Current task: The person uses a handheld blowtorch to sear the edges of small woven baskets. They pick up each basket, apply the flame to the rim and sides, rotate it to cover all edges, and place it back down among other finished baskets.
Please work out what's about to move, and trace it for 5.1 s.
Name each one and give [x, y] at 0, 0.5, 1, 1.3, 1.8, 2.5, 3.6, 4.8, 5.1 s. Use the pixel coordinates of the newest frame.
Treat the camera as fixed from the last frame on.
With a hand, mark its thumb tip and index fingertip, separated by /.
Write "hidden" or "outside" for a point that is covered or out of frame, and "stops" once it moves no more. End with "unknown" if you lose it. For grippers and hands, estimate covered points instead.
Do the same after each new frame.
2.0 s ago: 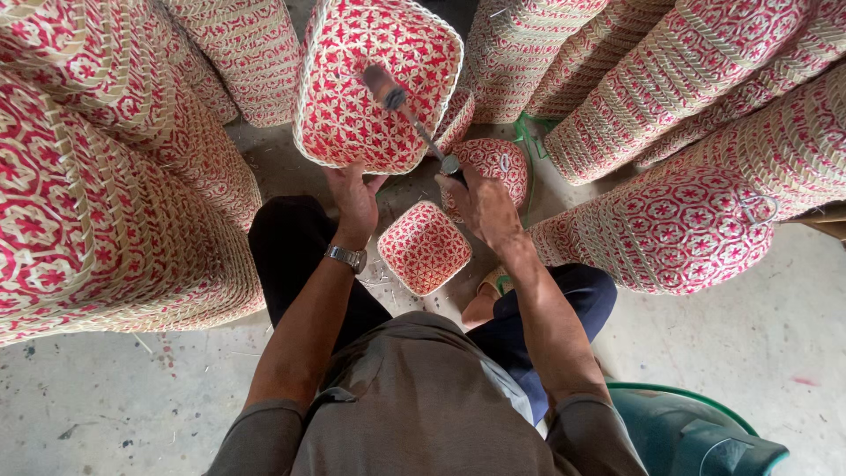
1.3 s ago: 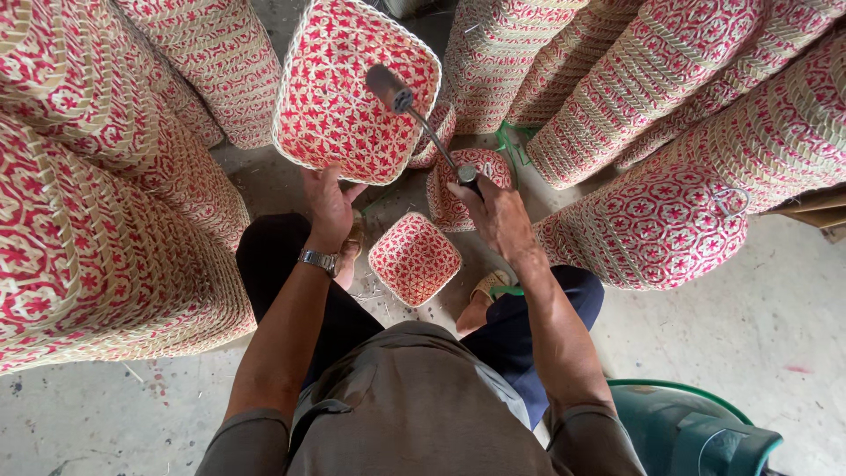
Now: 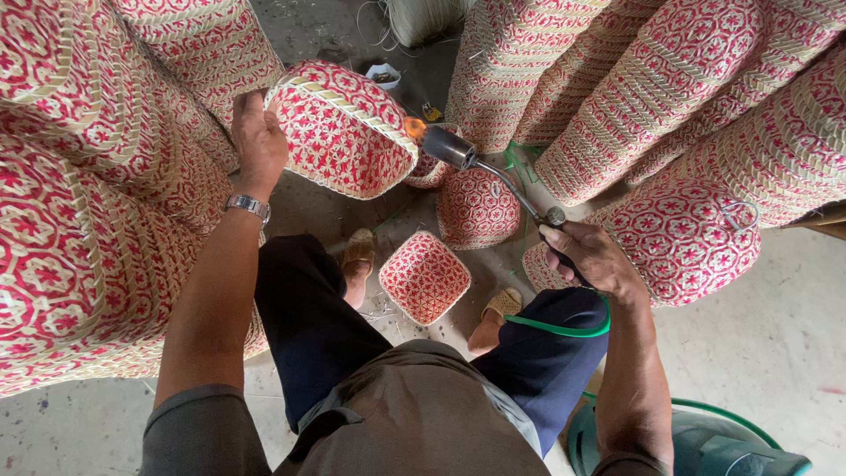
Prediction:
gas blowtorch with green hose: [506, 181] [495, 172] [496, 190] [483, 184] [465, 177] [477, 146] [487, 155] [475, 166] [477, 160]
red and cream woven basket: [344, 130] [360, 133] [334, 87] [339, 107] [350, 116] [352, 148] [312, 119] [305, 111] [303, 112]
left hand: [268, 111]/[267, 98] [302, 86]/[300, 71] [286, 41]/[296, 16] [322, 70]/[312, 25] [334, 117]/[327, 98] [295, 147]/[302, 141] [252, 162]/[272, 136] [229, 130]/[245, 132] [229, 132]/[244, 135]
right hand: [545, 229]/[550, 256] [532, 227]/[536, 251] [524, 237]/[531, 264] [511, 231]/[519, 260] [497, 226]/[501, 242] [528, 189]/[533, 211] [542, 200]/[550, 228] [522, 208]/[530, 233] [522, 200]/[528, 227]

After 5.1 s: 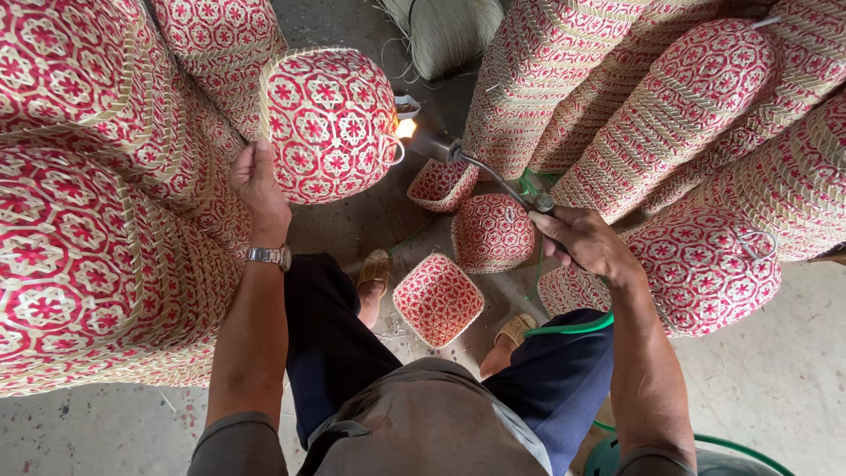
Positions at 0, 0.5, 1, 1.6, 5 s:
gas blowtorch with green hose: [494, 176] [498, 151] [456, 200] [517, 183] [518, 166]
red and cream woven basket: [329, 126] [361, 151] [348, 136] [348, 134] [211, 2]
left hand: [260, 142]/[273, 145] [297, 149]/[307, 151] [299, 158]/[311, 144] [271, 151]/[296, 138] [247, 9]/outside
right hand: [537, 215]/[542, 242] [540, 190]/[541, 213] [506, 236]/[512, 245] [558, 227]/[564, 256] [544, 214]/[543, 222]

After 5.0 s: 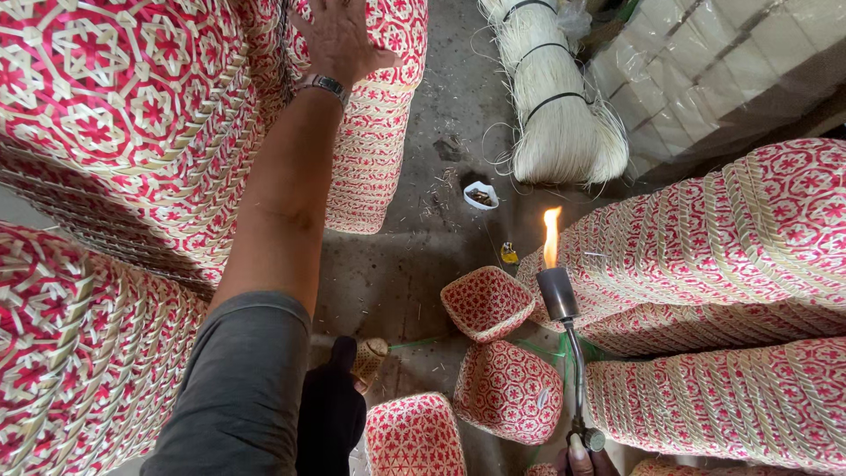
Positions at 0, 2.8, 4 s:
gas blowtorch with green hose: [578, 364] [553, 350] [594, 366]
red and cream woven basket: [414, 438] [414, 438] [434, 411]
left hand: [399, 59]/outside [383, 20]/outside [435, 414]/[424, 391]
right hand: [579, 443]/[571, 445] [558, 423]/[547, 427] [584, 424]/[591, 431]

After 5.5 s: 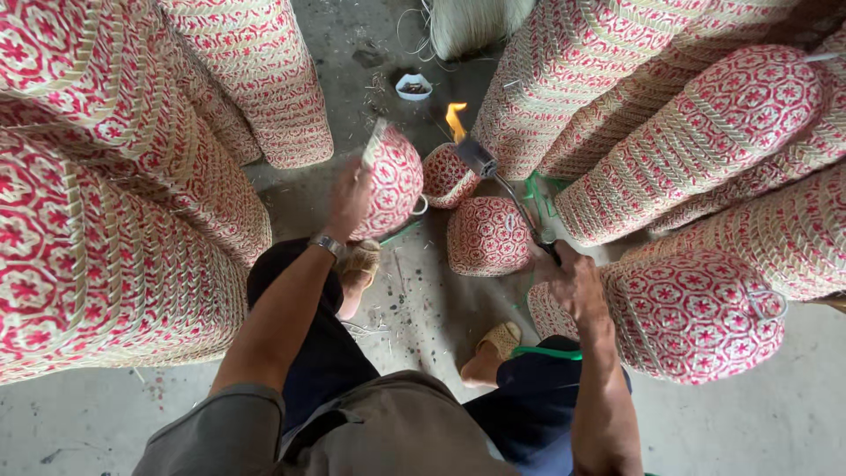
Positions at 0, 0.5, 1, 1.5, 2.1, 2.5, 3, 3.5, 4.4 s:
gas blowtorch with green hose: [516, 201] [503, 228] [521, 222] [520, 229] [471, 251] [507, 233] [506, 218] [485, 205] [483, 244]
red and cream woven basket: [387, 181] [366, 189] [340, 161] [325, 143] [326, 104] [332, 115] [333, 143] [361, 181] [343, 138]
left hand: [365, 166]/[367, 163] [296, 129]/[296, 169] [239, 128]/[272, 115] [228, 131]/[269, 107] [255, 127]/[292, 97] [235, 128]/[267, 98] [240, 113]/[261, 134] [314, 140]/[320, 169] [285, 140]/[299, 132]
right hand: [539, 249]/[545, 250] [540, 279]/[548, 294] [557, 281]/[560, 301] [554, 288]/[557, 306] [513, 302]/[517, 310] [531, 290]/[541, 305] [537, 270]/[548, 291] [533, 256]/[537, 260] [513, 291]/[529, 297]

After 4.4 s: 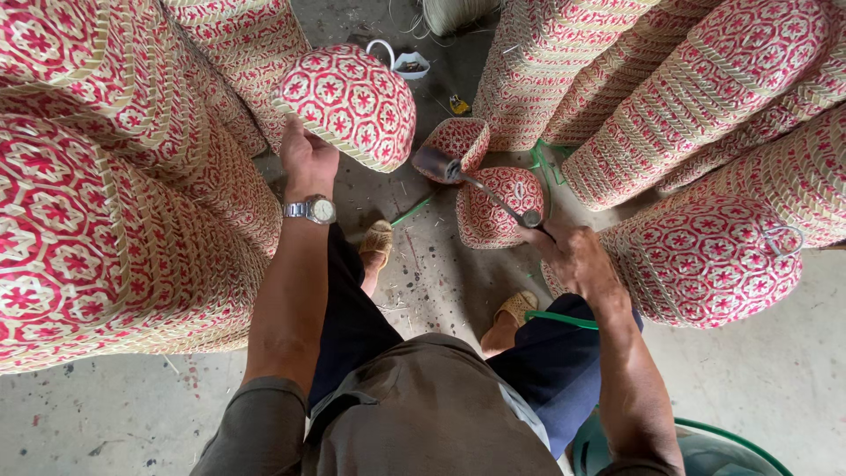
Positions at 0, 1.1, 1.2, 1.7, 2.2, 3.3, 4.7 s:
gas blowtorch with green hose: [492, 196] [527, 141] [528, 149] [496, 186] [512, 179] [533, 135] [503, 187]
red and cream woven basket: [348, 106] [349, 111] [346, 105] [339, 86] [352, 92] [386, 133] [362, 110]
left hand: [289, 118]/[301, 109] [255, 92]/[272, 86] [252, 101]/[276, 88] [275, 110]/[285, 92] [259, 88]/[276, 77] [339, 106]/[353, 106] [322, 101]/[326, 100]
right hand: [525, 236]/[541, 242] [571, 190]/[577, 215] [568, 197]/[576, 221] [527, 231]/[538, 247] [549, 218]/[551, 241] [575, 182]/[567, 182] [538, 222]/[536, 216]

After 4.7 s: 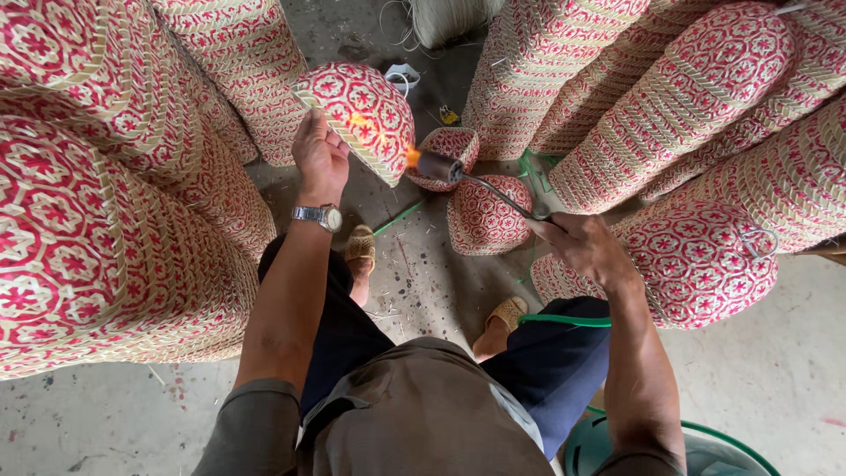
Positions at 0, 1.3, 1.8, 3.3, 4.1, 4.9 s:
gas blowtorch with green hose: [498, 194] [476, 118] [525, 115] [479, 156] [528, 128] [512, 133]
red and cream woven basket: [360, 119] [410, 135] [430, 158] [409, 169] [431, 160] [435, 193]
left hand: [320, 110]/[324, 109] [421, 219]/[431, 204] [479, 243]/[482, 212] [379, 201]/[355, 173] [412, 218]/[407, 200] [384, 216]/[387, 196]
right hand: [533, 228]/[530, 222] [495, 170]/[513, 181] [501, 184]/[514, 193] [500, 205]/[518, 212] [489, 194]/[513, 199] [520, 194]/[533, 208]

